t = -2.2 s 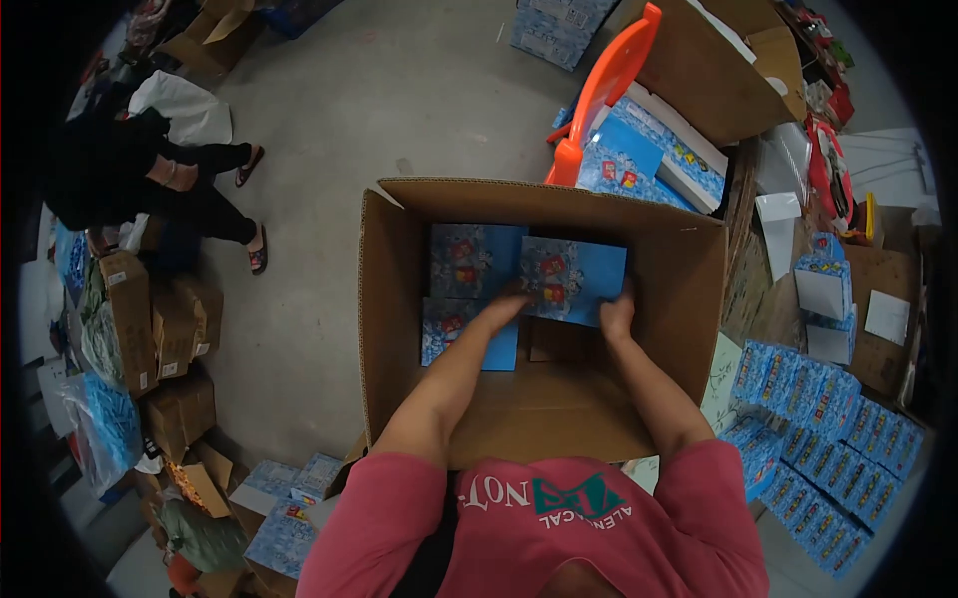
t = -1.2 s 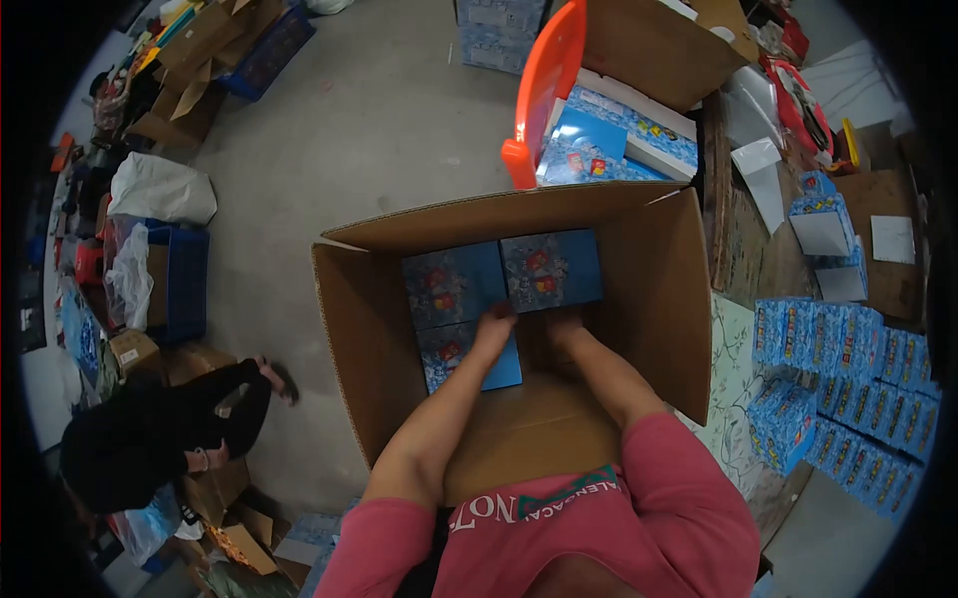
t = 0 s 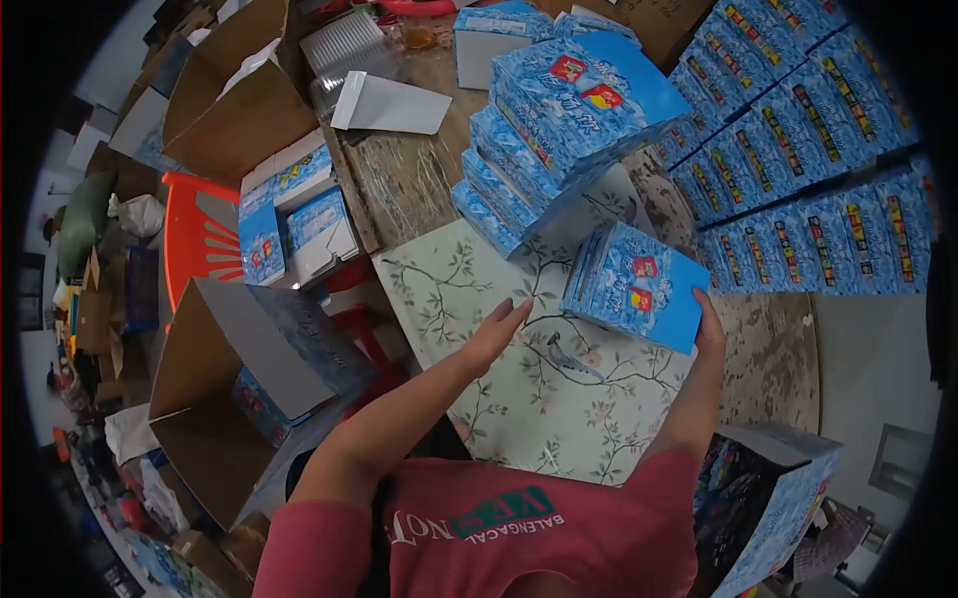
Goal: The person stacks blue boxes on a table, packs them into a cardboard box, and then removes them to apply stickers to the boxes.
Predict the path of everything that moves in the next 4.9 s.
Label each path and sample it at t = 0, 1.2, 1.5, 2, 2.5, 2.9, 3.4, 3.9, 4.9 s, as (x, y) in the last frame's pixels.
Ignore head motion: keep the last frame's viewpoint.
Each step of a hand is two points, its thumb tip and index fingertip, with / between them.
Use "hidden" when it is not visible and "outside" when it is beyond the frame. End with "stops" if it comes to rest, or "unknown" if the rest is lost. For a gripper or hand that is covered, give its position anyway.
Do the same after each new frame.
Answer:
short stack of blue boxes: (635, 287) (184, 401) (225, 402) (303, 388) (345, 383) (253, 388) (241, 391) stops
tall stack of blue boxes: (569, 120) (569, 120) (569, 120) (569, 120) (569, 120) (569, 120) (569, 120) (569, 120) (534, 198)
left hand: (529, 301)/(509, 305) (112, 482)/(132, 426) (175, 434)/(197, 418) (250, 408)/(275, 401) (300, 403)/(311, 408) (220, 412)/(227, 416) (203, 380)/(203, 358) (375, 235)/(391, 232) (389, 204)/(444, 218)
right hand: (697, 284)/(685, 282) (142, 414)/(165, 351) (170, 397)/(194, 383) (259, 373)/(286, 353) (318, 377)/(338, 361) (230, 392)/(243, 381) (315, 260)/(331, 251) (680, 158)/(671, 167) unknown

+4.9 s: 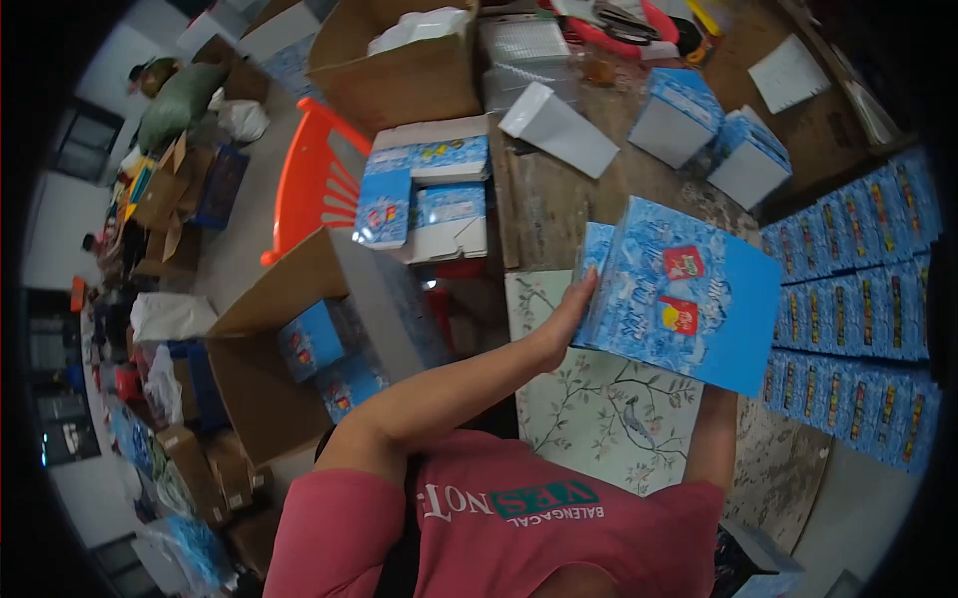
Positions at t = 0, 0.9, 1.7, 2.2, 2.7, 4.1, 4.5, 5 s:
tall stack of blue boxes: (684, 296) (268, 364) (317, 371) (330, 382) (309, 390) (370, 376) stops
left hand: (592, 266)/(617, 288) (207, 401)/(249, 390) (266, 384)/(283, 383) (280, 393)/(292, 386) (247, 377)/(278, 378) (338, 376)/(355, 381) (350, 378)/(357, 386) (310, 352)/(313, 345)

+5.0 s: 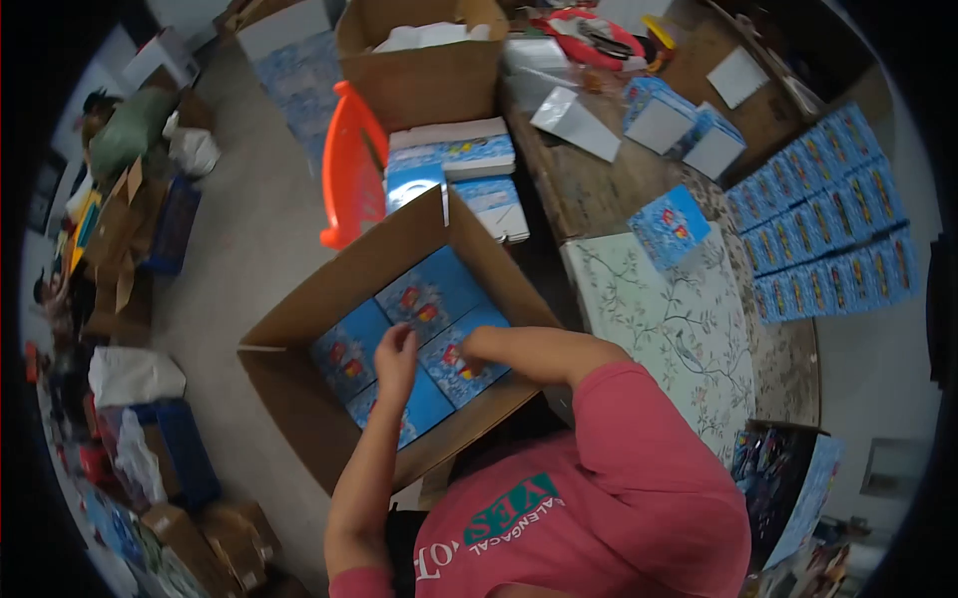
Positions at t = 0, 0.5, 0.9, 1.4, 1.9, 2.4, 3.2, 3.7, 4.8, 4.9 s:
large cardboard carton: (407, 344) (407, 344) (407, 344) (407, 344) (407, 344) (407, 344) (362, 350) (347, 358) (317, 380) (317, 380)
blue printed box: (669, 227) (675, 223) (650, 244) (654, 255) (531, 253) (339, 362) (291, 357) stops
blue printed box: (660, 118) (660, 118) (660, 118) (660, 118) (660, 118) (660, 118) (660, 118) (660, 118) (630, 114) (600, 103)
left hand: (411, 333)/(407, 327) (618, 226)/(617, 219) (634, 258)/(615, 269) (668, 264)/(649, 265) (502, 349)/(482, 323) (305, 428)/(274, 410) (265, 443)/(252, 435) (265, 394)/(241, 376) (427, 215)/(395, 212) (445, 202)/(425, 208)
right hand: (481, 377)/(476, 359) (679, 196)/(690, 190) (676, 222)/(677, 223) (693, 237)/(685, 235) (644, 223)/(615, 171) (389, 345)/(392, 324) (481, 328)/(488, 326) (510, 252)/(501, 229) (651, 116)/(650, 75) (637, 110)/(633, 59)

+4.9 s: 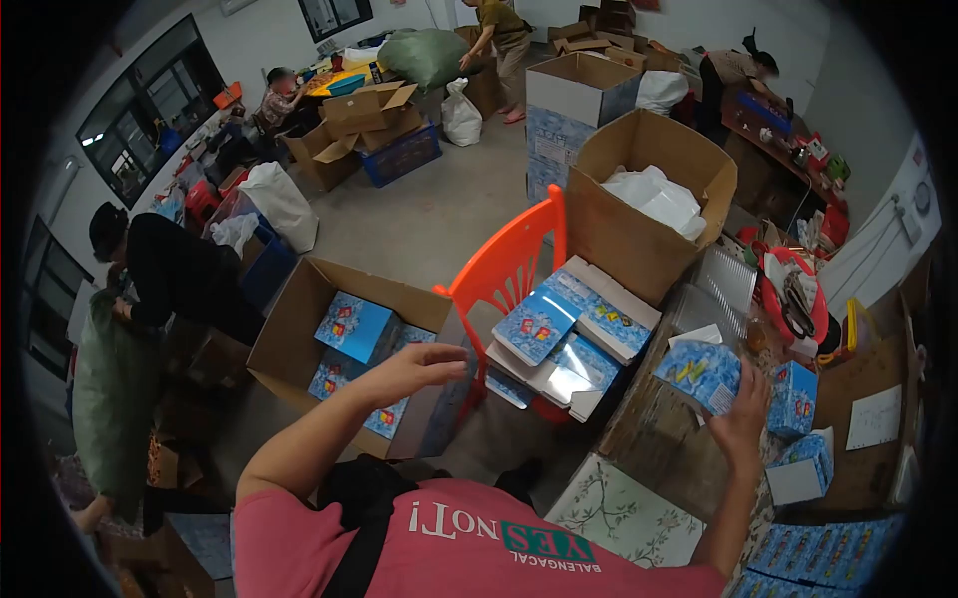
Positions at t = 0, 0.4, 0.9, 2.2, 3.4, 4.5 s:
large cardboard carton: (359, 359) (359, 359) (359, 359) (378, 389) (398, 379) (377, 362)
blue printed box: (700, 377) (361, 339) (306, 352) (417, 379) (408, 362) (408, 362)
left hand: (458, 362)/(464, 351) (270, 325)/(337, 334) (246, 350)/(286, 343) (270, 404)/(260, 392) (275, 401)/(268, 389) (567, 351)/(572, 339)
right hand: (712, 409)/(747, 360) (355, 392)/(316, 368) (295, 409)/(264, 397) (407, 359)/(410, 340) (410, 419)/(416, 416) (794, 413)/(804, 417)

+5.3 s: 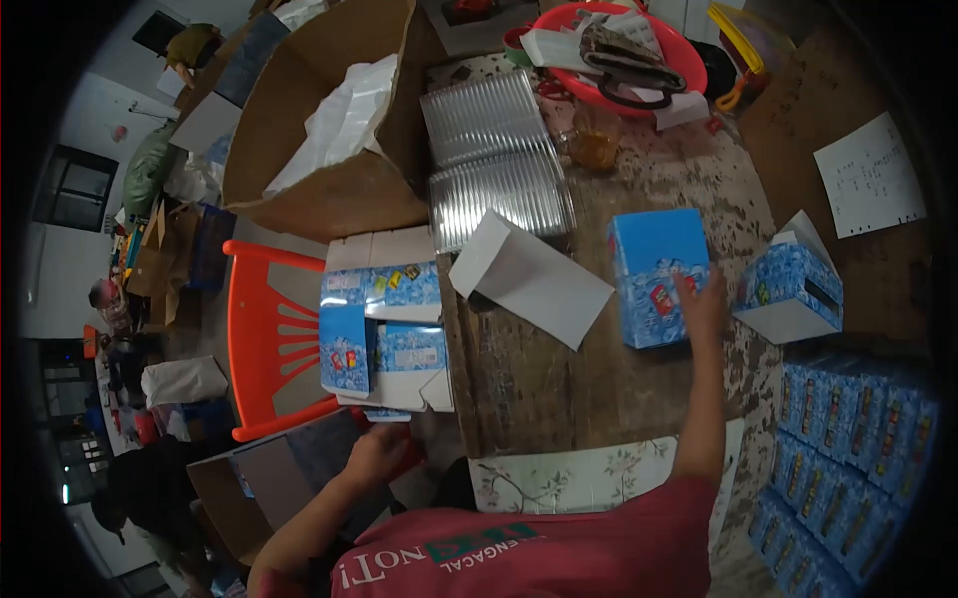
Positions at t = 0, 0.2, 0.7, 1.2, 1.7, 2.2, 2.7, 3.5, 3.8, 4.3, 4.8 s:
blue printed box: (662, 277) (614, 391) (558, 448) (530, 495) (314, 472) (238, 507) (271, 518) (284, 508) (284, 508) hidden hidden
left hand: (406, 448)/(401, 430) (428, 468)/(425, 450) (476, 526)/(473, 488) (470, 576)/(472, 544) outside (235, 574)/(231, 565) (249, 563)/(242, 555) (227, 563)/(220, 549) (247, 588)/(239, 571) (436, 564)/(445, 543) (550, 469)/(554, 447)
right hand: (678, 277)/(712, 265) (627, 399)/(662, 380) (551, 491)/(568, 472) (541, 545)/(545, 523) (299, 574)/(294, 530) (214, 519)/(225, 519) (241, 509)/(246, 501) (261, 559)/(257, 546) (460, 532)/(465, 519) (619, 559)/(627, 547) (804, 297)/(832, 275)

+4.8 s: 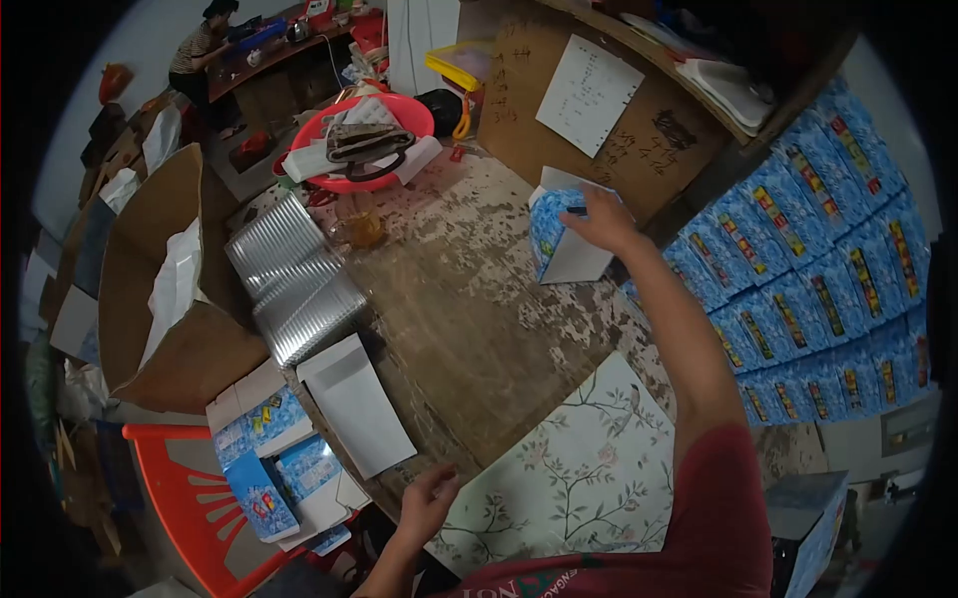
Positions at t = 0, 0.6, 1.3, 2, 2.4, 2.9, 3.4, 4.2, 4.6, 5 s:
blue printed box: (572, 232) (585, 298) (571, 424) (575, 438) (568, 439) (581, 449) (581, 444) (565, 438) (569, 438) (551, 466)
left hand: (454, 482)/(449, 465) (504, 434)/(497, 420) (560, 470)/(551, 442) (552, 464)/(542, 431) (545, 490)/(542, 456) (553, 494)/(567, 474) (568, 502)/(579, 488) (540, 508)/(558, 499) (557, 505)/(569, 487) (545, 500)/(541, 485)
right hand: (566, 220)/(584, 188) (607, 269)/(614, 250) (615, 487)/(611, 479) (611, 485)/(617, 469) (607, 488)/(615, 470) (637, 492)/(641, 473) (633, 499)/(642, 484) (610, 509)/(615, 500) (610, 503)/(615, 495) (617, 494)/(619, 484)

